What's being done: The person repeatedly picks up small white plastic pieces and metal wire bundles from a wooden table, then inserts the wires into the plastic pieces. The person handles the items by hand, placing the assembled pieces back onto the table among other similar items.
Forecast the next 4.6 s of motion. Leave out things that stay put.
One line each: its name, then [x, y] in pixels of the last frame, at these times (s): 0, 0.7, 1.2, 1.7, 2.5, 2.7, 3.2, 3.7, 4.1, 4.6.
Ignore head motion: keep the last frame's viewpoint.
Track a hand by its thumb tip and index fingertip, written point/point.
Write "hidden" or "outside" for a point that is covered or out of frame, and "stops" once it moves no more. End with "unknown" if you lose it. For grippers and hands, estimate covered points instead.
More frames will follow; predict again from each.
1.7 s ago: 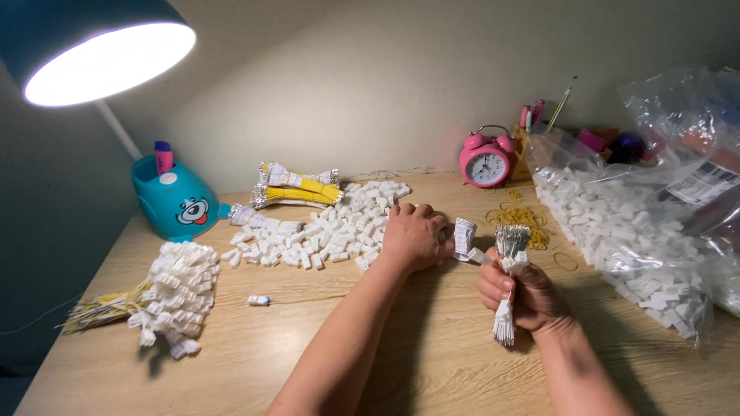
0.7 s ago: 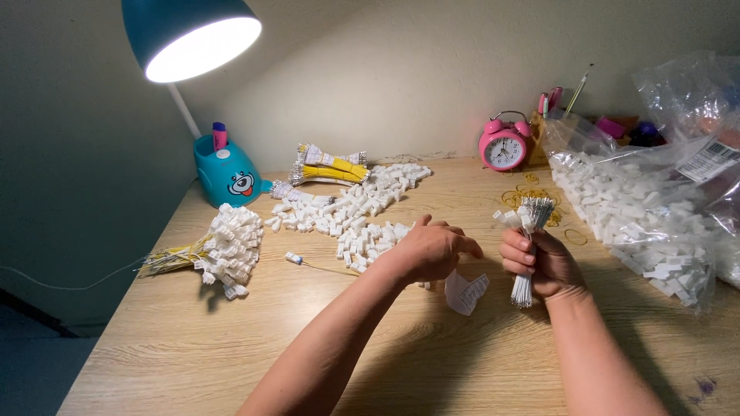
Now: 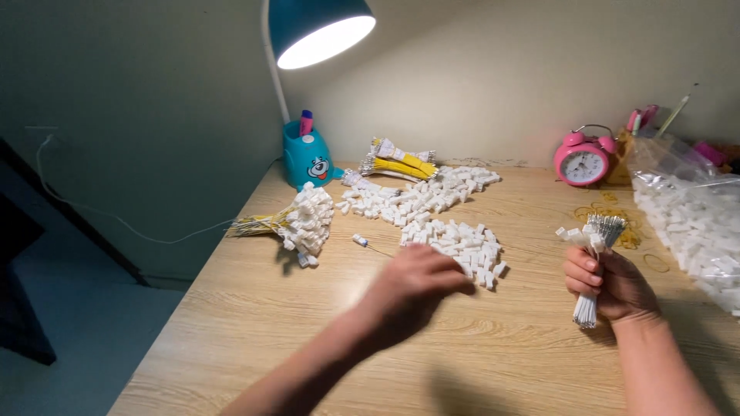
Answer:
bundle of white wires with metal tips: [593, 266] [557, 281] [574, 283] [547, 282] [531, 285] [529, 284] [504, 269] [481, 250] [468, 250] [467, 255]
white plastic connector: hidden hidden hidden hidden hidden hidden [440, 246] [419, 241] [425, 248] [426, 257]
left hand: [455, 281]/[472, 294] [403, 238]/[408, 238] [510, 281]/[511, 268] [476, 281]/[470, 278] [478, 281]/[475, 281] [475, 283]/[469, 278] [435, 244]/[437, 233] [425, 250]/[420, 226] [422, 248]/[425, 240] [439, 261]/[433, 246]
right hand: [601, 254]/[596, 262] [536, 276]/[537, 276] [553, 272]/[549, 274] [522, 286]/[526, 288] [505, 292]/[512, 295] [502, 290]/[508, 292] [472, 268]/[483, 272] [464, 262]/[471, 266] [445, 261]/[455, 263] [448, 270]/[461, 275]

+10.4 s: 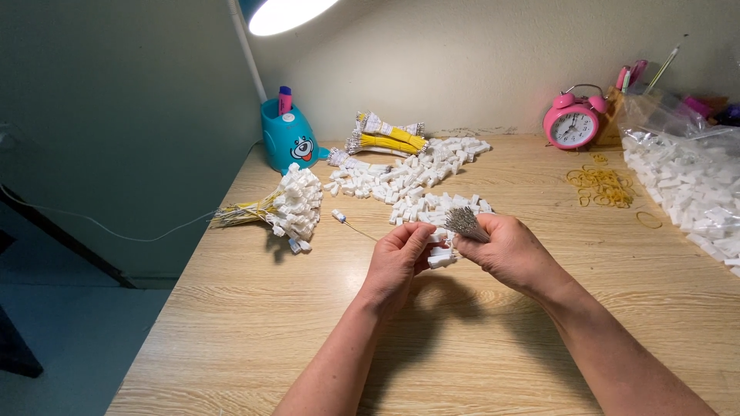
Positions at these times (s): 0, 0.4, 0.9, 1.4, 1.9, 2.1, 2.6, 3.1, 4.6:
bundle of white wires with metal tips: [469, 229] [466, 231] [464, 232] [483, 246] [488, 245] [489, 243] [493, 245] [490, 245] [473, 230]
white plastic connector: [437, 235] [439, 236] [441, 238] [445, 239] [444, 248] [446, 255] hidden hidden hidden
left hand: [430, 225]/[435, 227] [435, 227]/[438, 227] [437, 228]/[437, 227] [440, 230]/[442, 228] [448, 234]/[446, 237] [446, 241]/[444, 239] [441, 260]/[441, 250] [443, 260]/[445, 256] [414, 220]/[417, 225]
right hand: [449, 238]/[466, 248] [445, 243]/[465, 252] [447, 245]/[460, 253] [447, 245]/[460, 252] [456, 241]/[464, 246] [458, 237]/[464, 238] [467, 266]/[485, 269] [465, 266]/[481, 268] [456, 248]/[460, 249]

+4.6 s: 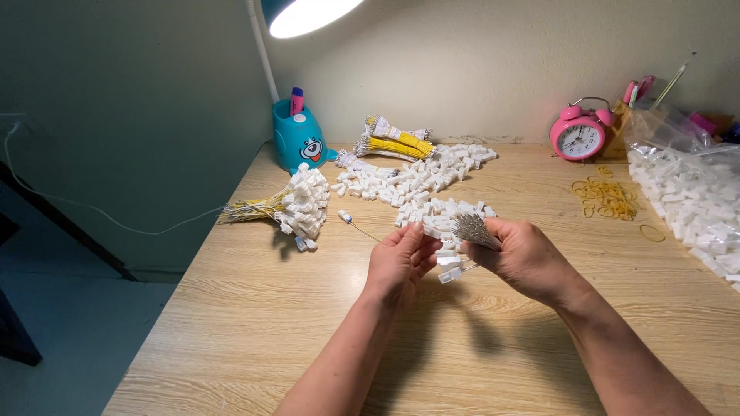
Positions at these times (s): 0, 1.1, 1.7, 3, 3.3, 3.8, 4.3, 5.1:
bundle of white wires with metal tips: [480, 235] [474, 236] [474, 237] [491, 259] [493, 256] [495, 249] [493, 254] [506, 255]
white plastic connector: [430, 230] [436, 231] [442, 235] [454, 250] [449, 256] [450, 257] [451, 264] hidden
left hand: [422, 223]/[424, 228] [427, 226]/[438, 234] [434, 227]/[439, 238] [452, 234]/[452, 238] [447, 236]/[449, 243] [447, 233]/[450, 240] [450, 241]/[451, 251] [455, 264]/[453, 267]
right hand: [463, 252]/[466, 253] [464, 246]/[474, 244] [463, 248]/[472, 246] [457, 256]/[468, 259] [461, 254]/[469, 255] [466, 241]/[477, 249] [461, 256]/[473, 258] [486, 278]/[507, 278]

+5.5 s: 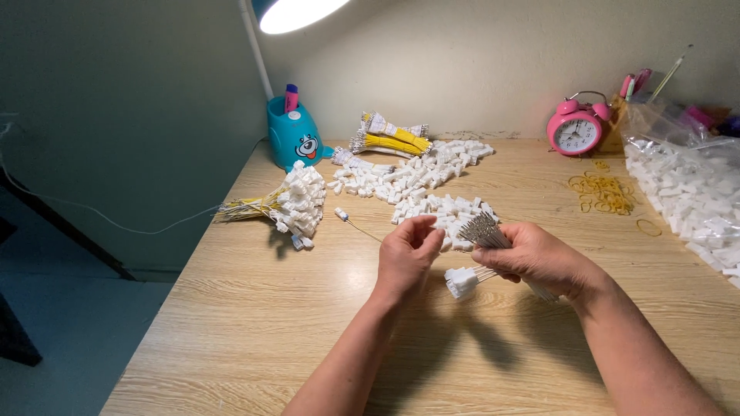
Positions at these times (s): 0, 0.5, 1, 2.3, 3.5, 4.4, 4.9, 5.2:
bundle of white wires with metal tips: [495, 240] [480, 229] [477, 229] [475, 232] [490, 249] stops
white plastic connector: [436, 228] [437, 228] [443, 229] [447, 233] [447, 249] [452, 249] [450, 254] hidden
left hand: [445, 234]/[438, 219] [427, 223]/[428, 220] [433, 222]/[432, 222] [440, 227]/[436, 225] [446, 249]/[452, 234] [455, 235]/[454, 239] [452, 239]/[451, 243] [427, 232]/[427, 231]
right hand: [467, 257]/[489, 261] [466, 246]/[470, 248] [463, 244]/[474, 251] [459, 245]/[471, 253] [459, 243]/[469, 251] [457, 248]/[468, 255] [459, 241]/[468, 245] [466, 257]/[480, 263]

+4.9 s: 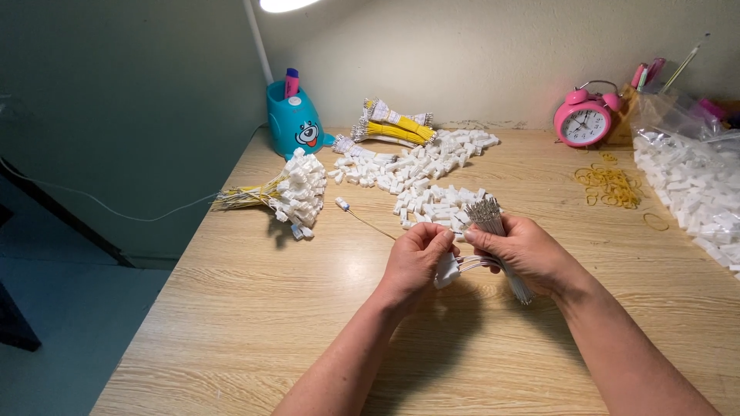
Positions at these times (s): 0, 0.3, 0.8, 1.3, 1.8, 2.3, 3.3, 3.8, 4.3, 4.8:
bundle of white wires with metal tips: [497, 243] [496, 243] [491, 247] [489, 244] [499, 238] [484, 227] [484, 224] [484, 224] [483, 223] [477, 227]
white plastic connector: hidden hidden hidden hidden [432, 222] [443, 226] stops
left hand: [455, 231]/[454, 235] [429, 224]/[429, 223] [433, 250]/[432, 246] [437, 252]/[439, 255] [434, 219]/[435, 211] [435, 219]/[434, 215] [442, 219]/[436, 219] [434, 217]/[434, 214] [436, 220]/[434, 214] [444, 223]/[440, 218]
right hand: [462, 234]/[471, 238] [468, 250]/[483, 256] [463, 265]/[479, 268] [463, 263]/[480, 266] [468, 249]/[481, 252] [465, 243]/[474, 248] [470, 242]/[481, 252] [471, 242]/[478, 246] [468, 239]/[481, 246] [463, 242]/[479, 249]

